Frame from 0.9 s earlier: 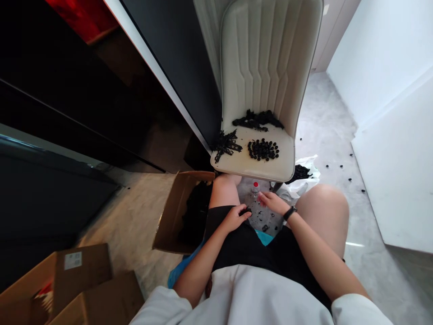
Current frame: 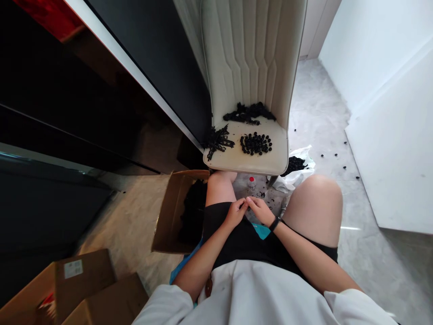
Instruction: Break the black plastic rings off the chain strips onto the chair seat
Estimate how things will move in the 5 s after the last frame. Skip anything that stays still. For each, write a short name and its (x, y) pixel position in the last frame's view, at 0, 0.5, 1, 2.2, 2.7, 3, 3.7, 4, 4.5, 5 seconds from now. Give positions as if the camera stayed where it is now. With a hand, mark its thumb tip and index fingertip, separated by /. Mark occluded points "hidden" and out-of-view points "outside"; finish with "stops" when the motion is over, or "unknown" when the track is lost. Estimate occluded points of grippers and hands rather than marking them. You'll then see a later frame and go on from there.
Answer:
left hand: (249, 202)/(247, 210) (246, 201)/(250, 208) (247, 200)/(248, 206) (241, 196)/(240, 205) (238, 195)/(238, 203) (236, 193)/(236, 201) (233, 190)/(232, 200) (243, 198)/(241, 210) (247, 201)/(242, 213) (249, 201)/(248, 207)
right hand: (246, 197)/(249, 208) (242, 197)/(245, 207) (244, 195)/(244, 205) (241, 197)/(245, 201) (243, 198)/(242, 202) (241, 199)/(241, 200) (242, 198)/(243, 195) (243, 198)/(245, 197) (245, 196)/(245, 199) (247, 196)/(250, 194)

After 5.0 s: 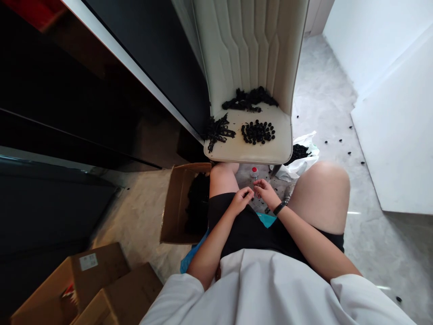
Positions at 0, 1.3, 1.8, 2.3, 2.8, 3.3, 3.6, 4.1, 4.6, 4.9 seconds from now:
left hand: (254, 191)/(253, 197) (252, 197)/(260, 187) (253, 196)/(256, 183) (255, 196)/(256, 184) (253, 191)/(252, 200) (253, 189)/(248, 191) (252, 191)/(248, 199) (247, 192)/(248, 196) (252, 190)/(251, 195) (253, 190)/(252, 196)

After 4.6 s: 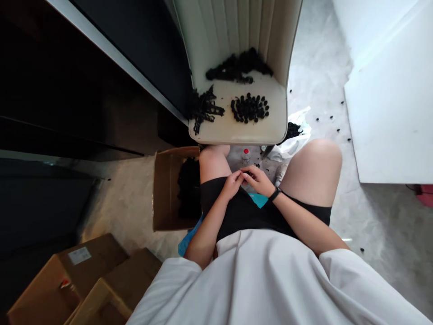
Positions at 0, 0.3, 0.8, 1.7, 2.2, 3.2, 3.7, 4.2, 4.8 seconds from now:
black plastic chain strip: (242, 175) (246, 174) (246, 177) (242, 170) (244, 176) (244, 177) (265, 164) (260, 173) (256, 181)
left hand: (246, 174)/(245, 179) (247, 173)/(246, 179) (249, 176)/(248, 183) (242, 171)/(240, 168) (250, 177)/(243, 176) (249, 178)/(245, 178) (253, 180)/(244, 166) (252, 177)/(249, 172) (249, 172)/(248, 171)
right hand: (243, 175)/(241, 173) (245, 174)/(249, 176) (246, 177)/(251, 182) (246, 172)/(251, 183) (247, 169)/(249, 177) (247, 174)/(249, 179) (257, 161)/(258, 163) unknown

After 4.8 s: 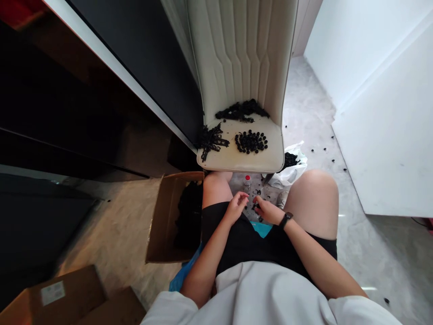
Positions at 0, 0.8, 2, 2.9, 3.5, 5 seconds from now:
black plastic chain strip: (256, 208) (253, 197) (246, 199) (241, 202) (237, 201) (242, 201)
small black plastic ring: hidden hidden hidden hidden (244, 201) (262, 150)
left hand: (249, 198)/(248, 197) (252, 200)/(252, 197) (245, 197)/(244, 202) (245, 198)/(243, 205) (241, 197)/(240, 203) (251, 200)/(252, 199)
right hand: (256, 208)/(253, 203) (249, 201)/(251, 195) (246, 198)/(251, 203) (244, 201)/(246, 204) (246, 202)/(245, 204) (263, 153)/(262, 153)

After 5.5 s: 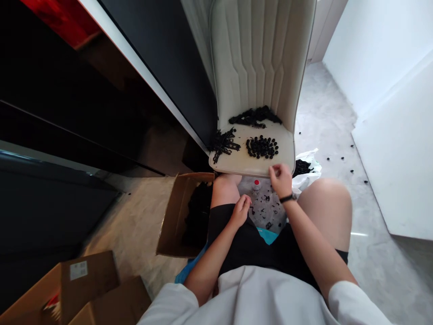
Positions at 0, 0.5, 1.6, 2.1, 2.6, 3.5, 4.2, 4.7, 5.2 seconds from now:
black plastic chain strip: (248, 201) (250, 198) (232, 130) hidden hidden hidden hidden hidden hidden
black plastic chain strip with rings: hidden hidden hidden hidden hidden (253, 125) (260, 124) (271, 111) (280, 136)
left hand: (249, 198)/(252, 204) (254, 195)/(256, 193) (236, 132)/(234, 129) (256, 135)/(256, 134) (253, 136)/(258, 135) (263, 214)/(268, 200) (268, 211)/(272, 209) (269, 211)/(272, 209) (264, 201)/(267, 199)
right hand: (269, 170)/(270, 172) (260, 201)/(259, 202) (255, 205)/(255, 210) (255, 205)/(255, 210) (256, 205)/(255, 211) (268, 195)/(269, 198) (263, 131)/(264, 126) (271, 95)/(278, 97) (289, 113)/(303, 126)

